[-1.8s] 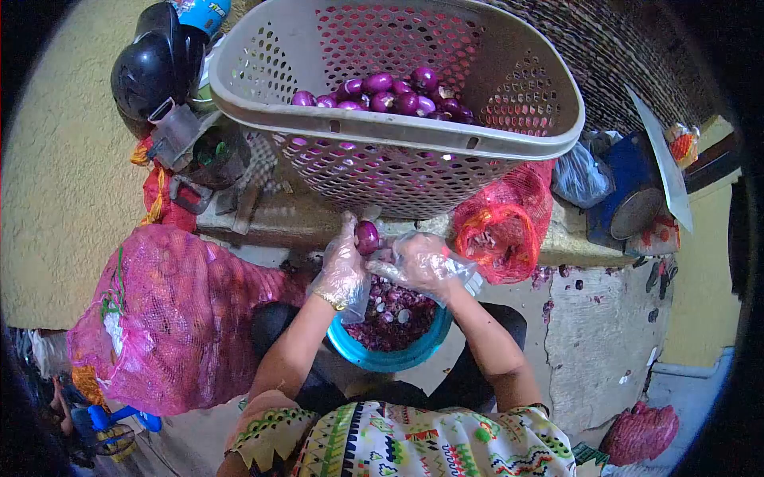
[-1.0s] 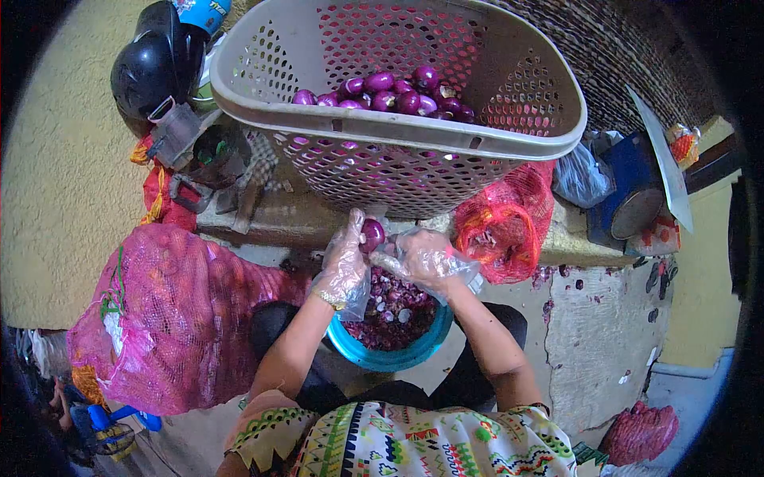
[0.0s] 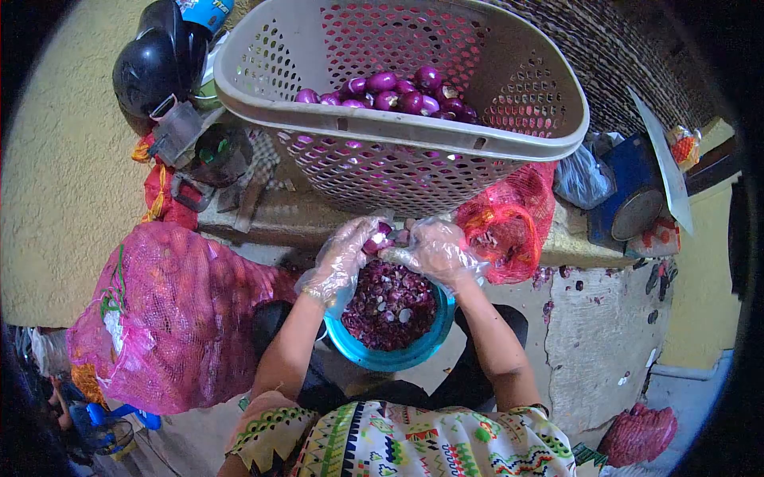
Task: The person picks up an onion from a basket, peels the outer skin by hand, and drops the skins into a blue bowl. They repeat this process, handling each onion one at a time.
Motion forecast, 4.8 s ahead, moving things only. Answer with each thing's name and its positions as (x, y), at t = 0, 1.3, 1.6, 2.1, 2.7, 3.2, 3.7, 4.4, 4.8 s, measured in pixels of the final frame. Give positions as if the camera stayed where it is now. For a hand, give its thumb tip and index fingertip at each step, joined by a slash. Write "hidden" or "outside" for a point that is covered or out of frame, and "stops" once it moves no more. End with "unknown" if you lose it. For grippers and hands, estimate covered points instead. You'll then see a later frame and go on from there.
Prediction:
small knife: (400, 236) (403, 249) (398, 247) (396, 249) (397, 255) (395, 250) (394, 248) (393, 246) (393, 253)
left hand: (372, 223)/(383, 221) (370, 222)/(383, 225) (371, 225)/(382, 233) (370, 221)/(379, 233) (362, 218)/(371, 228) (363, 219)/(371, 232) (357, 215)/(364, 231) (361, 214)/(378, 234) (361, 213)/(379, 233)
right hand: (382, 257)/(409, 240) (385, 277)/(414, 251) (380, 276)/(405, 247) (380, 274)/(404, 254) (380, 277)/(406, 262) (379, 271)/(404, 259) (374, 282)/(401, 270) (376, 267)/(400, 254) (376, 265)/(401, 262)

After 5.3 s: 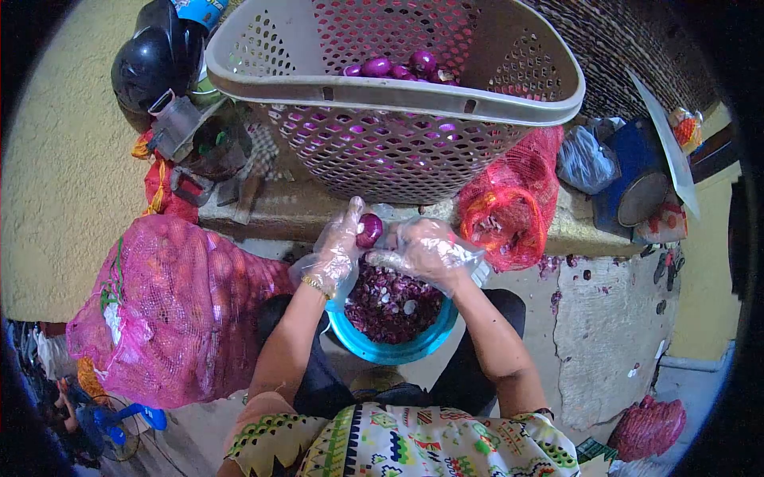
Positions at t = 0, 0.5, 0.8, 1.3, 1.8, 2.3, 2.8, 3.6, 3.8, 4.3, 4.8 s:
right hand: (372, 263)/(401, 249) (372, 249)/(395, 234) (371, 258)/(397, 249) (371, 247)/(391, 222) (371, 249)/(388, 242) (368, 252)/(386, 212) (371, 247)/(395, 244) (372, 249)/(399, 228) (372, 247)/(399, 230) (369, 252)/(395, 238) (371, 248)/(393, 238)

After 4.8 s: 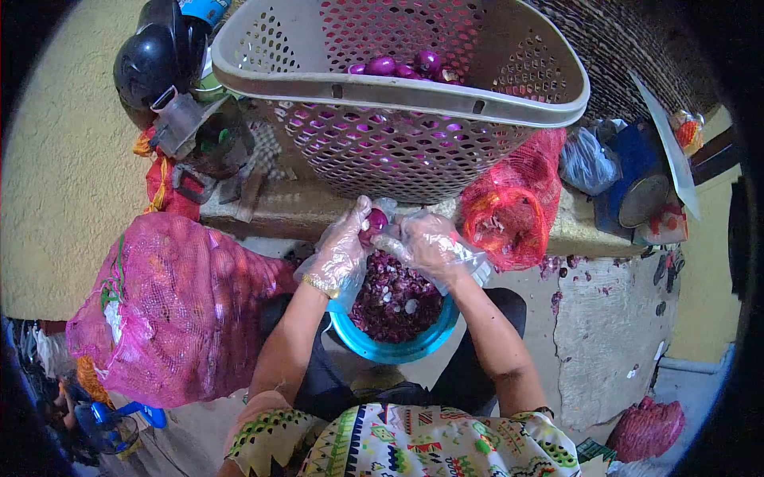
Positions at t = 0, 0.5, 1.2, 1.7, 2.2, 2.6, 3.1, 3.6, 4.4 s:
left hand: (362, 197)/(383, 205) (361, 195)/(386, 203) (362, 197)/(385, 200) (361, 199)/(384, 199) (358, 198)/(374, 210) (362, 197)/(385, 203) (356, 195)/(382, 199) (359, 193)/(380, 198) (354, 195)/(367, 200)
right hand: (375, 247)/(398, 237) (376, 247)/(402, 227) (371, 249)/(388, 222) (371, 249)/(394, 222) (370, 252)/(393, 243) (373, 247)/(398, 223) (374, 244)/(393, 230) (375, 241)/(404, 223) (373, 249)/(401, 236)

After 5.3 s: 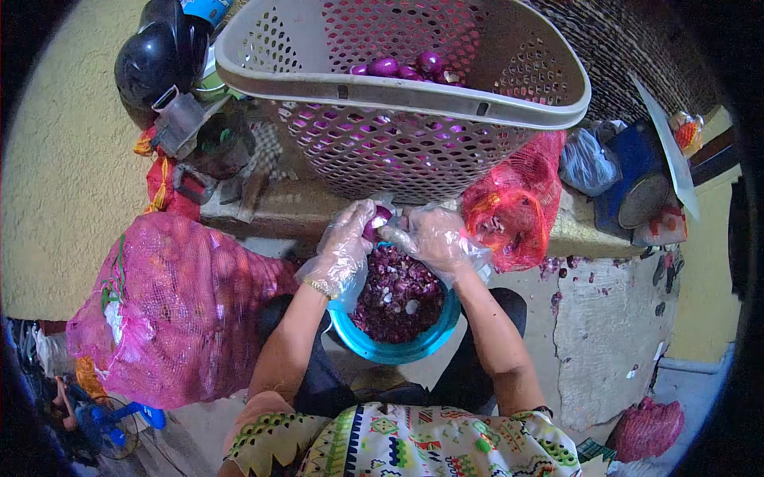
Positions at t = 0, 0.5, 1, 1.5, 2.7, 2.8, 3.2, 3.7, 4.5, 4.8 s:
small knife: (400, 223) (397, 227) (400, 223) (391, 239) (398, 223) (398, 223) (396, 226) (394, 236) (393, 229) (396, 223)
right hand: (381, 234)/(408, 229) (376, 247)/(404, 234) (379, 239)/(403, 224) (375, 255)/(408, 246) (378, 245)/(408, 225) (378, 247)/(407, 225) (377, 244)/(405, 234) (379, 255)/(407, 241) (373, 249)/(403, 238) (376, 243)/(405, 230)

